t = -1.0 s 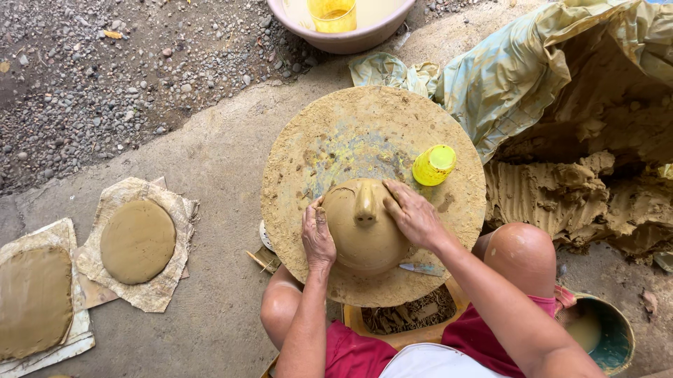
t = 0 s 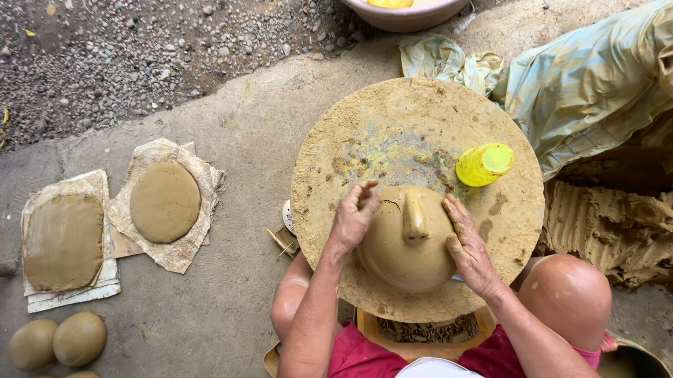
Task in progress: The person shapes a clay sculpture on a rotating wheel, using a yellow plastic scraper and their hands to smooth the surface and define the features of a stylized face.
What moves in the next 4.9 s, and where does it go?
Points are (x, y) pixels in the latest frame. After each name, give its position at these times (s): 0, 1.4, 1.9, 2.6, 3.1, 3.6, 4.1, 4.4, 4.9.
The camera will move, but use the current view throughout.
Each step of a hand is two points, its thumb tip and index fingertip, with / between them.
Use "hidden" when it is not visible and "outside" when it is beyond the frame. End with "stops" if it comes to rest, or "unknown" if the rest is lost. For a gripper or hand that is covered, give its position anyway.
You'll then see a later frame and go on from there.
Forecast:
left hand: (376, 196)/(374, 187) (396, 208)/(388, 192) (384, 205)/(379, 184) (391, 199)/(382, 183) (384, 204)/(376, 177) (384, 213)/(376, 181) (397, 204)/(379, 184) (390, 216)/(377, 182) (400, 196)/(383, 179)

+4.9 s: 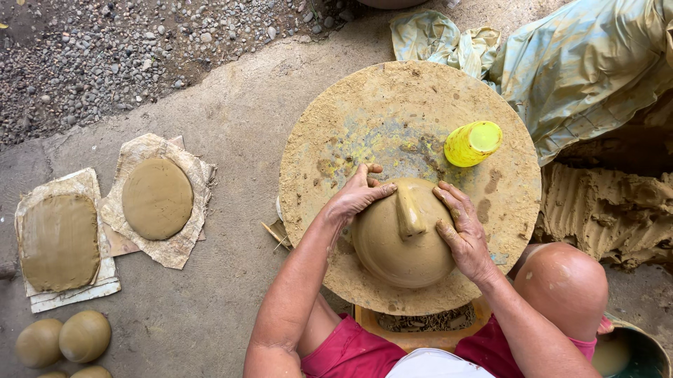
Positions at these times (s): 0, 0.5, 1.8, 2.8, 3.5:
left hand: (395, 185)/(378, 166) (383, 196)/(371, 165) (384, 229)/(373, 184) (365, 234)/(355, 188) (357, 249)/(335, 202)
right hand: (436, 222)/(436, 189) (435, 223)/(437, 189) (450, 227)/(441, 192) (444, 225)/(424, 198) (439, 207)/(432, 186)

